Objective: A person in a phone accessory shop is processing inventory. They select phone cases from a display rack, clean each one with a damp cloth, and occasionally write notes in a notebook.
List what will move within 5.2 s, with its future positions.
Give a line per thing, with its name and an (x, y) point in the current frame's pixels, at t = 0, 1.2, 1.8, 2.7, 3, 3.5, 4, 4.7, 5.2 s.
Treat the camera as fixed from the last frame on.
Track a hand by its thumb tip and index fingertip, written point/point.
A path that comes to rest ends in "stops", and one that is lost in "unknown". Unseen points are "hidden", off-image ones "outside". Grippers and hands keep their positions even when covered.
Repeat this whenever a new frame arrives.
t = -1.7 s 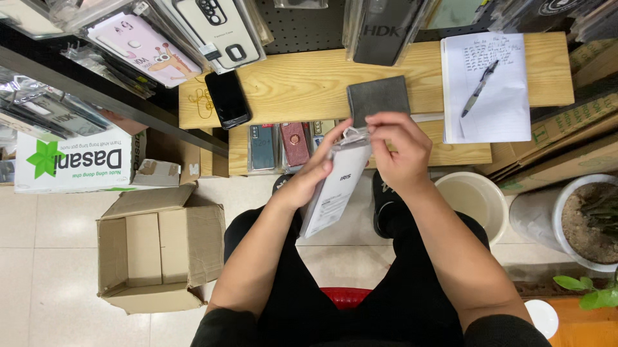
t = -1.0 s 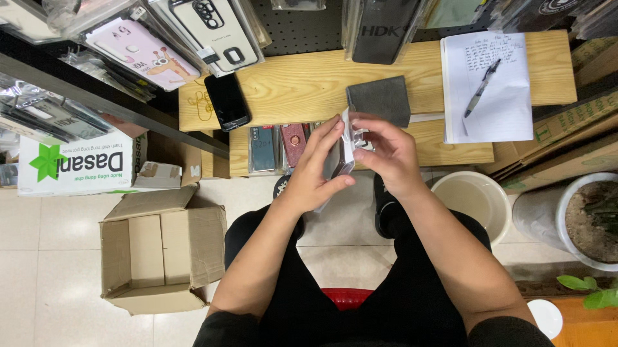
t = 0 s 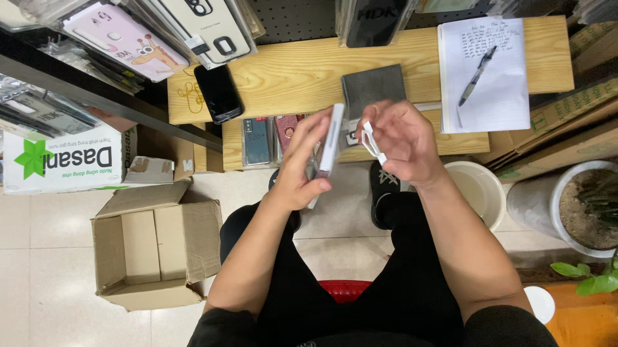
white IRIS phone case box: (325, 154) (322, 155) (294, 123) (285, 87) stops
white plastic hang tab: (372, 142) (404, 144) (405, 115) (385, 95) (381, 98) (341, 131) (315, 114) (332, 122) (341, 127)
gray cleaning cloth: (374, 89) (374, 89) (374, 89) (374, 89) (374, 89) (374, 89) (374, 96) (351, 120) (357, 122)
left hand: (332, 194)/(330, 121) (307, 164)/(317, 111) (264, 92)/(282, 89) (300, 102)/(307, 129) (309, 109)/(313, 127) (337, 137)/(335, 132) (314, 121)/(311, 122) (348, 139)/(325, 112) (351, 141)/(338, 119)
right hand: (378, 177)/(377, 131) (443, 157)/(395, 135) (438, 128)/(403, 109) (415, 105)/(386, 96) (412, 106)/(383, 98) (361, 120)/(336, 130) (383, 101)/(391, 109) (356, 124)/(369, 117) (361, 118)/(367, 114)

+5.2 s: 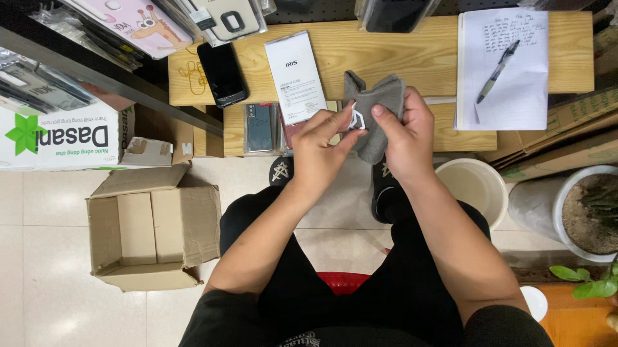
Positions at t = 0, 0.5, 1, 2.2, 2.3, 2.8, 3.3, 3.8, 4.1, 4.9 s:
white plastic hang tab: (355, 119) (355, 116) (349, 116) (351, 112) (352, 109) (348, 109) (344, 110) (345, 104) (335, 106) (343, 112)
gray cleaning cloth: (375, 114) (373, 113) (367, 117) (375, 116) (382, 112) (359, 108) (359, 112) (370, 108) (355, 113) (358, 99)
left hand: (365, 134)/(353, 109) (363, 131)/(352, 106) (356, 130)/(346, 106) (359, 129)/(347, 102) (362, 131)/(352, 103) (338, 116)/(348, 111) (340, 114)/(345, 111) (355, 115)/(351, 108) (344, 115)/(341, 112) (354, 123)/(351, 116)
right hand: (377, 110)/(385, 106) (372, 110)/(379, 105) (364, 117)/(368, 113) (370, 110)/(374, 107) (382, 103)/(382, 101) (369, 123)/(366, 120) (360, 120)/(362, 118) (372, 108)/(366, 114) (360, 121)/(350, 112) (361, 121)/(353, 113)

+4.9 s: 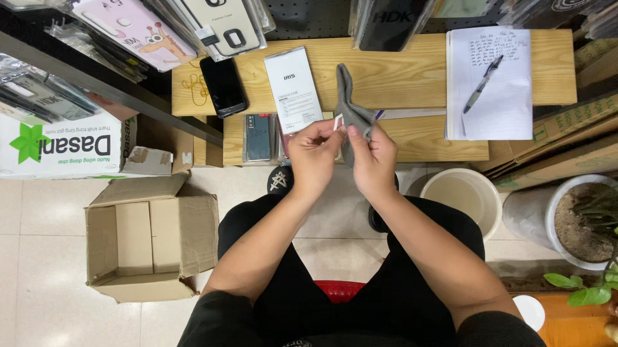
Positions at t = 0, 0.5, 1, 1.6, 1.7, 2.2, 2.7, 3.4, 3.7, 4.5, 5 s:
white plastic hang tab: (338, 122) (333, 109) (342, 116) (342, 119) (343, 119) (315, 105) (339, 132) (339, 118) (337, 120) (341, 105) (336, 104)
gray cleaning cloth: (351, 110) (350, 130) (354, 140) (355, 138) (358, 136) (344, 141) (362, 135) (350, 130) (350, 137) (347, 128) (350, 117)
left hand: (348, 133)/(345, 126) (332, 119)/(332, 114) (351, 134)/(333, 107) (348, 137)/(337, 110) (350, 141)/(340, 111) (329, 120)/(303, 88) (356, 140)/(348, 131) (336, 125)/(337, 130) (334, 126)/(331, 130) (342, 126)/(339, 120) (340, 126)/(335, 117)
right hand: (355, 131)/(347, 124) (354, 125)/(348, 124) (355, 123)/(352, 125) (352, 122)/(348, 129) (355, 119)/(352, 126) (343, 124)/(340, 129) (355, 122)/(358, 121) (355, 126)/(356, 142) (358, 132)/(362, 144) (350, 131)/(343, 140) (349, 128)/(340, 119)

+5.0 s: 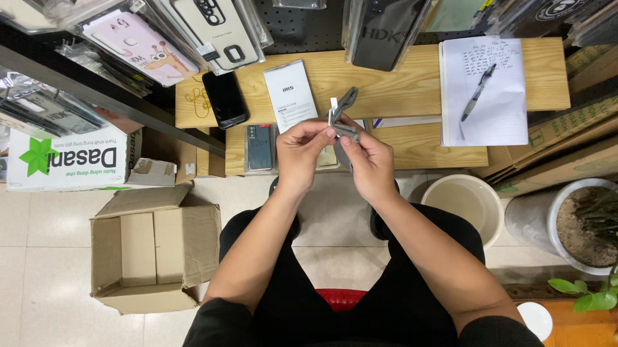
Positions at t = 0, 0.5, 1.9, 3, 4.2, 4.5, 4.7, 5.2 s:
white plastic hang tab: (332, 114) (332, 122) (331, 132) (330, 123) (339, 130) (332, 125) (330, 119) (333, 133)
gray cleaning cloth: (346, 126) (348, 146) (337, 112) (344, 138) (346, 143) (346, 143) (356, 140) (347, 117)
left hand: (336, 135)/(331, 127) (340, 140)/(324, 113) (343, 149)/(324, 112) (334, 146)/(326, 111) (341, 150)/(334, 114) (341, 151)/(332, 111) (336, 141)/(330, 112) (341, 142)/(344, 155)
right hand: (345, 136)/(337, 128) (350, 140)/(342, 141) (340, 143)/(333, 131) (347, 136)/(340, 144) (350, 138)/(345, 146) (349, 139)/(350, 153) (361, 123)/(357, 127) (345, 140)/(338, 129)

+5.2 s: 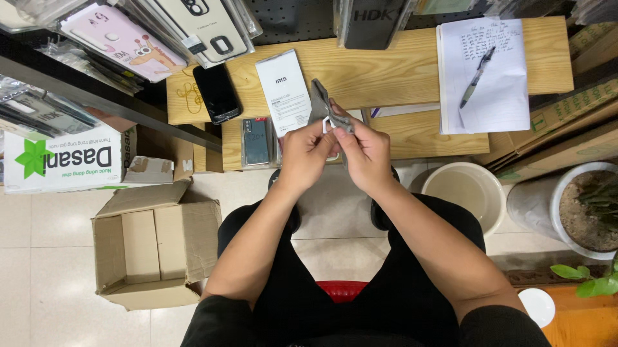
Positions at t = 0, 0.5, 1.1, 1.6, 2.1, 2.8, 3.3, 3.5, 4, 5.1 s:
white IRIS phone case box: (285, 93) (285, 93) (285, 93) (285, 93) (285, 91) (337, 125) (323, 148) (316, 158) (323, 155) (330, 169)
white plastic hang tab: (327, 124) (303, 110) (282, 103) (312, 113) (341, 113) (357, 96) (342, 115) (333, 123) (335, 123) (339, 107)
gray cleaning cloth: (325, 109) (327, 138) (357, 90) stops
left hand: (336, 134)/(339, 146) (313, 118)/(320, 128) (294, 112)/(299, 118) (320, 129)/(323, 131) (298, 119)/(276, 114) (324, 168)/(324, 137) (321, 126)/(325, 118) (322, 127)/(326, 126) (328, 137)/(326, 133) (318, 127)/(346, 140)
right hand: (339, 132)/(332, 120) (338, 128)/(329, 136) (400, 85)/(397, 92) (362, 105)/(369, 88) (346, 116)/(343, 115) (365, 104)/(363, 103) (353, 119)/(350, 117) (343, 129)/(340, 129) (343, 130)/(356, 119) (340, 131)/(340, 124)

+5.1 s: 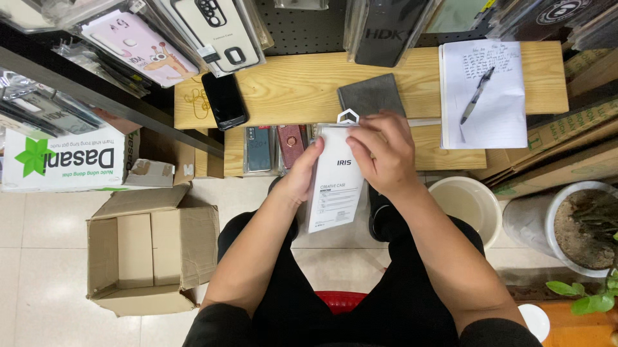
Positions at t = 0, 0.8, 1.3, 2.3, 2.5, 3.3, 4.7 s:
white IRIS phone case box: (338, 177) (331, 176) (328, 187) (305, 167) (302, 164) (317, 191) (337, 145)
white plastic hang tab: (348, 118) (335, 111) (346, 125) (302, 105) (300, 104) (322, 103) hidden
gray cleaning cloth: (372, 97) (372, 97) (372, 97) (370, 104) (375, 108) (331, 146) (349, 141)
left hand: (327, 136)/(352, 150) (320, 128)/(350, 139) (333, 130)/(357, 143) (264, 138)/(324, 116) (268, 135)/(323, 115) (296, 116)/(333, 112) (353, 196)/(326, 103)
right hand: (349, 141)/(349, 134) (339, 145)/(337, 136) (349, 144)/(360, 154) (376, 112)/(380, 122) (382, 108)/(393, 116) (304, 191)/(298, 149) (338, 151)/(347, 111)

